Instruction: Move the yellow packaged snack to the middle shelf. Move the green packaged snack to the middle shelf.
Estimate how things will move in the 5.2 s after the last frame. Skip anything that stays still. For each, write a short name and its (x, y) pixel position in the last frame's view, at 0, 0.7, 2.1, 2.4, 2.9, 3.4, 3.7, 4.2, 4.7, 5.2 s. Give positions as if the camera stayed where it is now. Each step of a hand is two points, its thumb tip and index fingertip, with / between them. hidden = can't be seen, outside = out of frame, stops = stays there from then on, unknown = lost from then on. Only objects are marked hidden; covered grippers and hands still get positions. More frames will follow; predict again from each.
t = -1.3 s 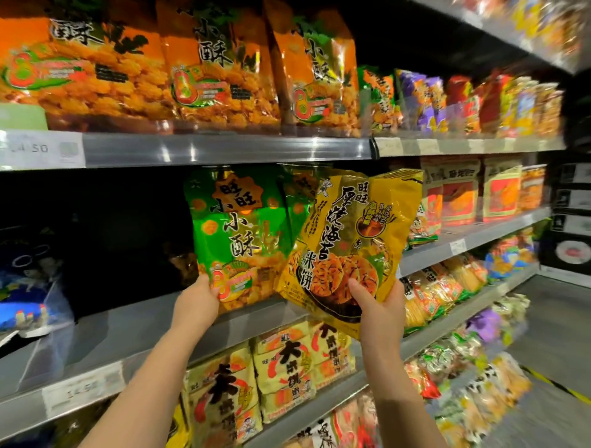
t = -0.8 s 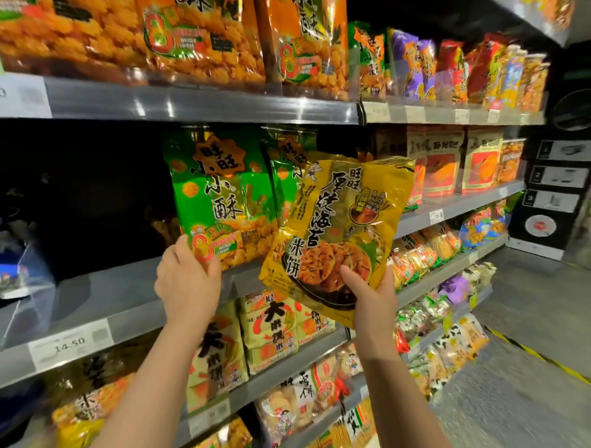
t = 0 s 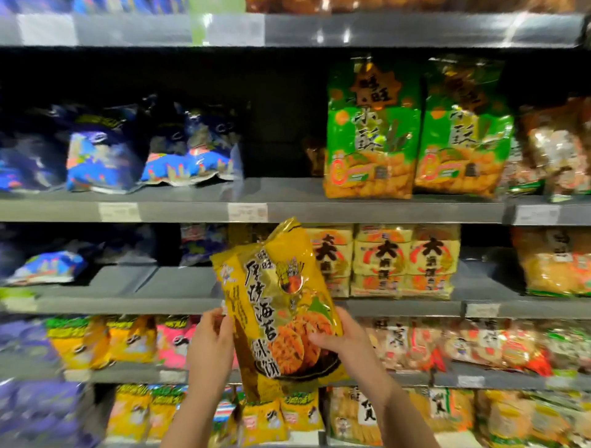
yellow seaweed rice cracker bag: (280, 309) (251, 274) (259, 257) stops
green rice puff snack bag: hidden hidden (298, 300) (298, 300) (307, 329) (308, 326) (313, 328) (378, 382) (468, 370) (299, 166)
left hand: (229, 313)/(231, 314) (236, 290)/(231, 279) (269, 310)/(273, 311) (289, 330)/(292, 331) (307, 352)/(285, 340) (305, 346)/(297, 350) (304, 362)/(297, 365) (356, 418)/(337, 393) (376, 372)/(368, 343) (261, 226)/(258, 208)
right hand: (305, 337)/(311, 307) (262, 297)/(276, 284) (281, 302)/(277, 299) (306, 325)/(300, 323) (310, 343)/(334, 335) (317, 350)/(327, 351) (329, 363)/(342, 360) (404, 420)/(412, 419) (518, 412)/(483, 418) (380, 244)/(372, 248)

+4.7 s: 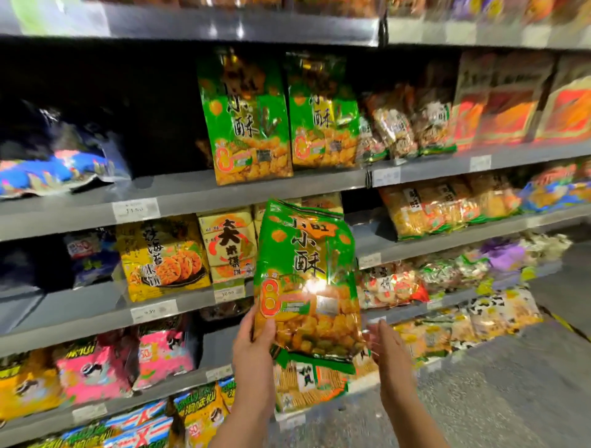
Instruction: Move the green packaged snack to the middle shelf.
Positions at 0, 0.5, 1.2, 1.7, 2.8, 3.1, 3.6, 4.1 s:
green rice puff snack bag: (307, 282) (150, 144) (123, 106) (128, 113) (120, 111) stops
left hand: (271, 318)/(263, 298) (139, 211)/(132, 195) (125, 157)/(115, 143) (142, 178)/(133, 164) (130, 170)/(124, 162) (124, 161)/(102, 146) (106, 161)/(110, 169) (113, 172)/(122, 180)
right hand: (377, 317)/(359, 330) (259, 211)/(251, 216) (170, 164)/(192, 150) (198, 161)/(202, 158) (203, 168)/(200, 170) (207, 172)/(206, 176) (209, 169)/(208, 172) (209, 169)/(210, 173)

